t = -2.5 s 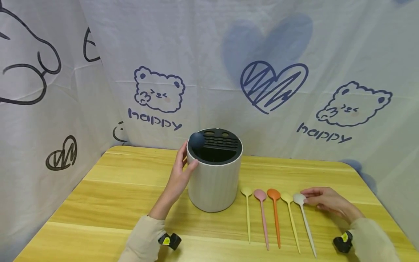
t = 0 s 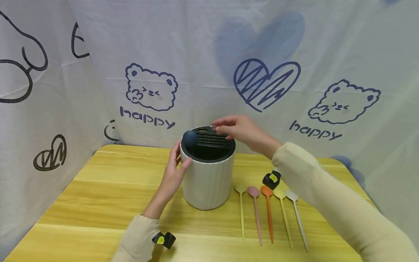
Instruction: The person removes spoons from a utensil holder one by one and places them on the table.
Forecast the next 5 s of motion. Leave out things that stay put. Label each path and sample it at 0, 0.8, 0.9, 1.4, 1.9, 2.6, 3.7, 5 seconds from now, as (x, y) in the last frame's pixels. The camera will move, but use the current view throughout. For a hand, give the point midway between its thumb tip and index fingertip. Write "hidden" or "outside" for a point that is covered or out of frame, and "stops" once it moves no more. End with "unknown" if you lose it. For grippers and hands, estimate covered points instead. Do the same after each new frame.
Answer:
dark blue long-handled spoon: (191, 140) (189, 140) (189, 140) (190, 141) (194, 138) (201, 122) (210, 103) (234, 139)
right hand: (213, 127) (191, 133) (191, 134) (192, 136) (195, 131) (204, 113) (214, 90) (234, 122)

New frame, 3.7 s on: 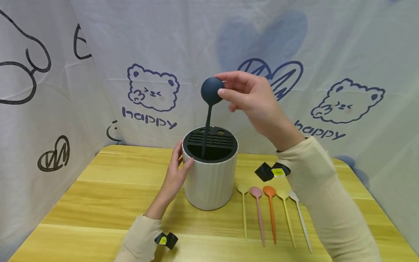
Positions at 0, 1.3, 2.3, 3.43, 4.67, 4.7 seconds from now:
dark blue long-handled spoon: (211, 103) (235, 139) (270, 172) (303, 195) (314, 202) (314, 202)
right hand: (215, 90) (235, 123) (265, 154) (296, 179) (306, 186) (306, 186)

